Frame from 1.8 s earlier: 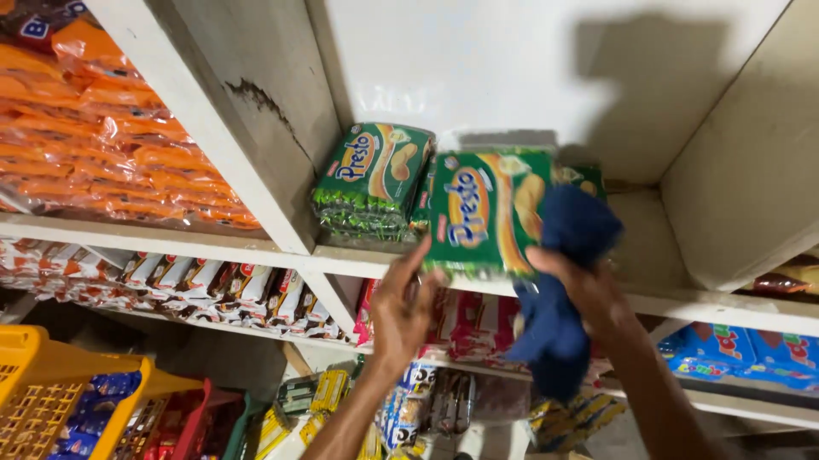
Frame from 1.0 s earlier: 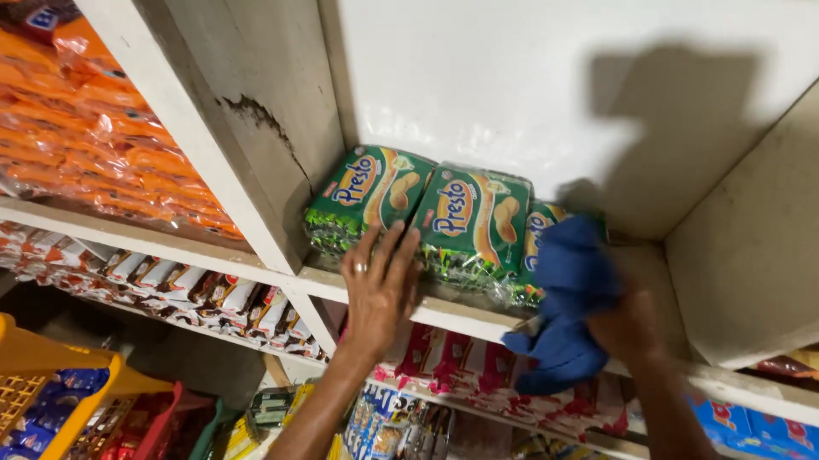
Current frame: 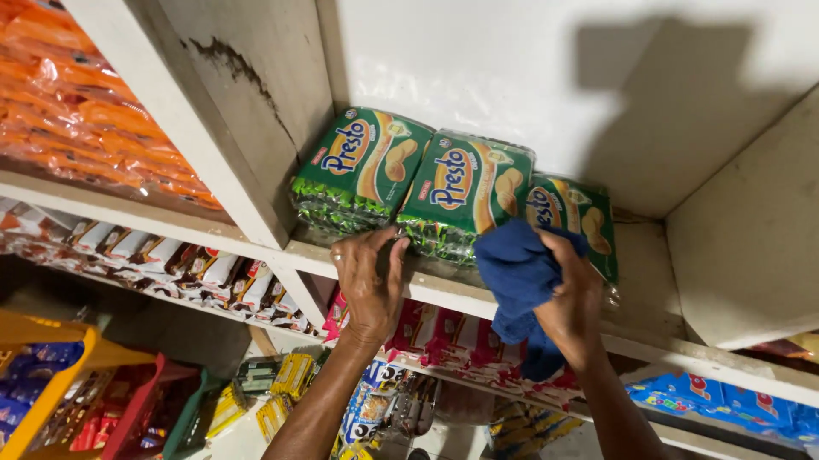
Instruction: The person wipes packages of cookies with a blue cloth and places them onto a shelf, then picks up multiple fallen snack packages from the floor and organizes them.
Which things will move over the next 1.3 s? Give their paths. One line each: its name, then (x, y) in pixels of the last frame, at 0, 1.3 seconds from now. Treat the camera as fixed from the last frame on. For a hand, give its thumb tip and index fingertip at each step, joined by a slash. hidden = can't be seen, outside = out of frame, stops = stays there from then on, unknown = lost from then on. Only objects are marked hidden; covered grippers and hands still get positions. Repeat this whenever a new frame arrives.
blue cloth: (525, 287) (557, 415)
left hand: (408, 240)/(398, 237) outside/(379, 443)
right hand: (516, 261)/(526, 229) (417, 439)/(419, 409)

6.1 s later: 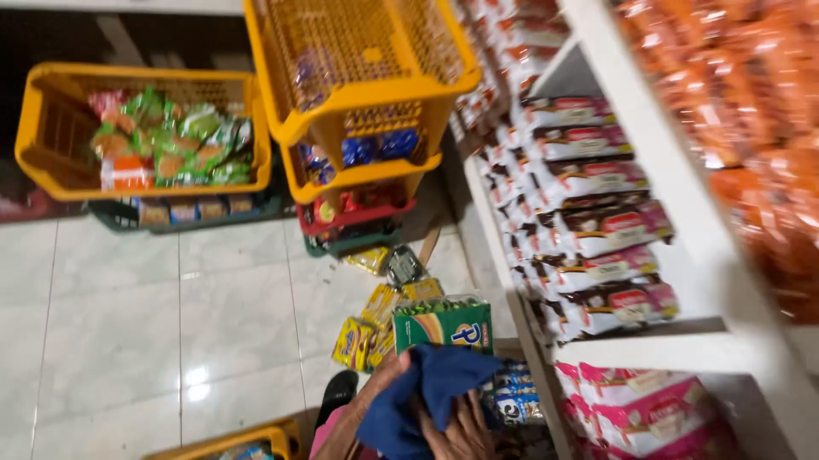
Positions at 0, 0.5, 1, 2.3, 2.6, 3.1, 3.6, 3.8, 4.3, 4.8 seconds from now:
blue cloth: (422, 394) (585, 411) (644, 443) outside outside outside outside outside outside outside
green Presto cookie pack: (443, 330) (513, 434) outside outside outside outside outside outside outside outside
left hand: (410, 368)/(425, 353) (496, 437)/(508, 402) (580, 459)/(565, 367) (585, 456)/(606, 437) (585, 442)/(588, 444) (576, 446)/(585, 441) outside/(620, 438) outside (610, 427)/outside (591, 402)/(607, 415)
right hand: (425, 433)/(422, 402) (566, 414)/(623, 348) (646, 430)/(674, 390) outside outside outside outside outside outside outside

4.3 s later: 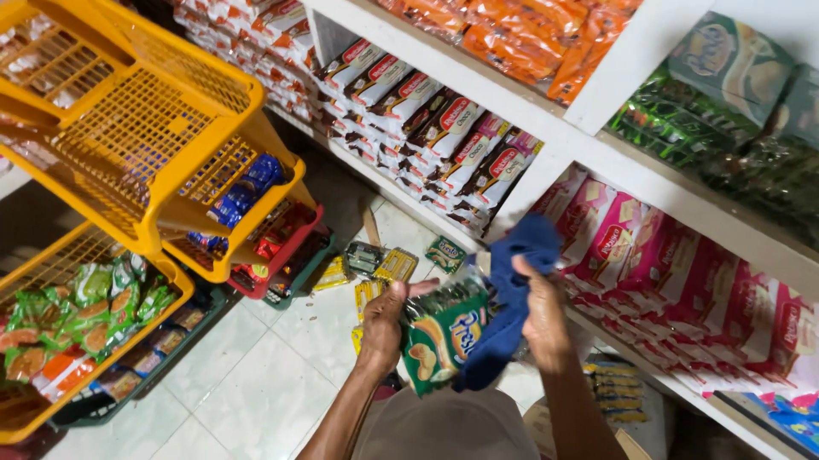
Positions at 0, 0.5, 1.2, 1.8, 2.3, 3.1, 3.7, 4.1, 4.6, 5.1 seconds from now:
blue cloth: (514, 287) (441, 300) (490, 294) (498, 302) (541, 305) (495, 295) (487, 314) (475, 320) (482, 324) (464, 346)
green Presto cookie pack: (445, 335) (428, 349) (435, 348) (452, 366) (465, 336) (462, 331) (451, 314) (449, 323) (470, 365) (470, 396)
left hand: (399, 281)/(435, 285) (383, 280)/(417, 269) (383, 286)/(431, 288) (431, 330)/(444, 298) (444, 285)/(466, 294) (436, 270)/(466, 271) (446, 270)/(475, 274) (446, 262)/(482, 265) (431, 291)/(468, 299) (441, 292)/(477, 301)
right hand: (511, 258)/(521, 256) (453, 321)/(446, 291) (477, 297)/(480, 270) (490, 322)/(493, 297) (541, 304)/(541, 305) (497, 329)/(490, 277) (472, 322)/(470, 287) (455, 347)/(458, 298) (488, 347)/(481, 303) (459, 371)/(450, 322)

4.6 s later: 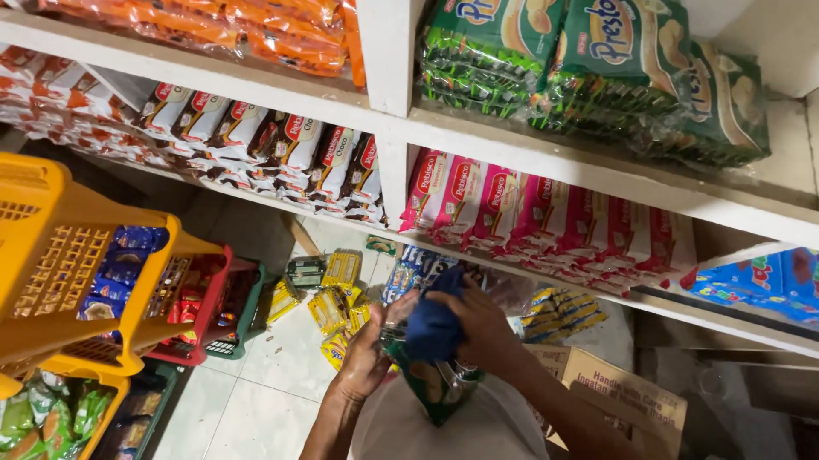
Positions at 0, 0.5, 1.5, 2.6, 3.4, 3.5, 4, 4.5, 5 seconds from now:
blue cloth: (435, 319) (421, 350) (446, 311) (424, 321) (419, 318) (411, 338) (475, 264) (478, 265) (491, 202)
green Presto cookie pack: (433, 367) (438, 401) (432, 366) (432, 371) (427, 372) (432, 388) (427, 349) (419, 344) (417, 285)
left hand: (371, 307)/(416, 297) (380, 306)/(423, 299) (361, 303)/(417, 293) (368, 301)/(412, 292) (361, 300)/(411, 286) (361, 296)/(410, 286) (346, 285)/(409, 285) (336, 272)/(396, 273) (371, 294)/(385, 280)
right hand: (448, 338)/(427, 300) (425, 374)/(399, 333) (457, 335)/(441, 289) (429, 338)/(416, 296) (435, 347)/(411, 302) (430, 378)/(391, 324) (460, 281)/(451, 252) (451, 285)/(460, 255) (454, 211)/(456, 176)

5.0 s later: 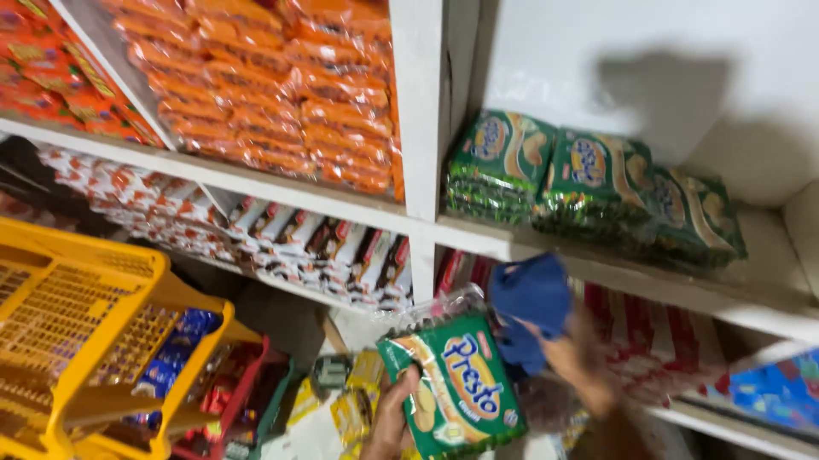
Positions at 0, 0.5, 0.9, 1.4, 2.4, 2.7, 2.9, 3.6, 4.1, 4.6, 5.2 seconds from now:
blue cloth: (530, 307) (444, 360) (416, 324) (384, 386) (464, 319) (407, 385) (436, 339) (503, 369) (511, 406) (468, 358) (457, 358)
green Presto cookie pack: (453, 381) (408, 310) (423, 370) (366, 296) (378, 317) (380, 305) (384, 313) (422, 329) (448, 335) (424, 391) (415, 388)
left hand: (410, 380)/(424, 371) (373, 335)/(406, 326) (369, 343)/(401, 330) (338, 328)/(381, 311) (356, 334)/(357, 332) (338, 335)/(397, 304) (352, 339)/(378, 316) (392, 350)/(396, 327) (411, 345)/(420, 315) (408, 371)/(420, 368) (397, 366)/(421, 368)
right hand: (497, 310)/(502, 281) (457, 396)/(423, 346) (404, 353)/(386, 299) (369, 414)/(366, 376) (451, 331)/(465, 291) (398, 401)/(381, 376) (429, 349)/(420, 309) (501, 341)/(487, 329) (467, 383)/(482, 358) (439, 362)/(449, 307) (437, 400)/(449, 329)

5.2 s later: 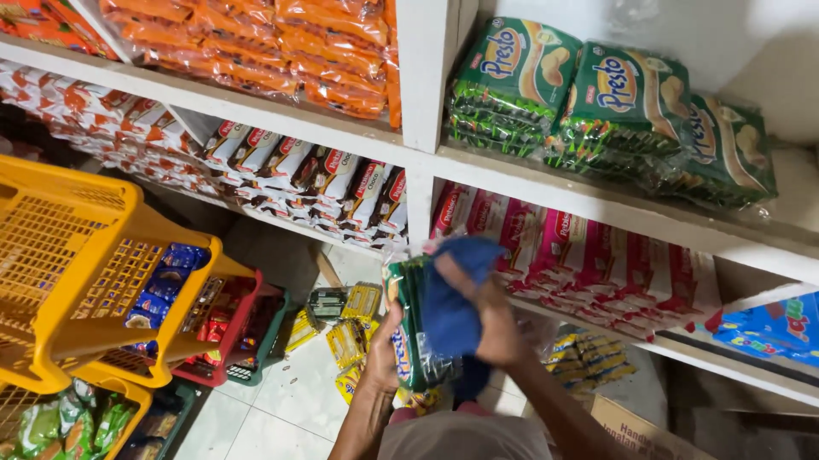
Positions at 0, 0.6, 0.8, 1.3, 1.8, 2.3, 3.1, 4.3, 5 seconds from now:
blue cloth: (457, 296) (521, 327) (518, 323) (520, 340) (478, 347) (461, 374) (469, 357) (528, 335) (482, 325)
green Presto cookie pack: (416, 326) (459, 364) (454, 356) (465, 361) (467, 396) (467, 405) (468, 420) (448, 327) (429, 302)
left hand: (396, 306)/(421, 306) (433, 326)/(435, 320) (430, 329)/(440, 324) (441, 336)/(454, 326) (439, 333)/(466, 329) (425, 332)/(449, 349) (436, 349)/(448, 349) (430, 348)/(422, 328) (427, 319)/(420, 304)
right hand: (439, 338)/(445, 269) (488, 327)/(504, 316) (493, 342)/(506, 323) (503, 334)/(507, 304) (478, 365)/(473, 329) (450, 399)/(436, 354) (463, 374)/(455, 341) (503, 347)/(501, 331) (476, 331)/(480, 287)

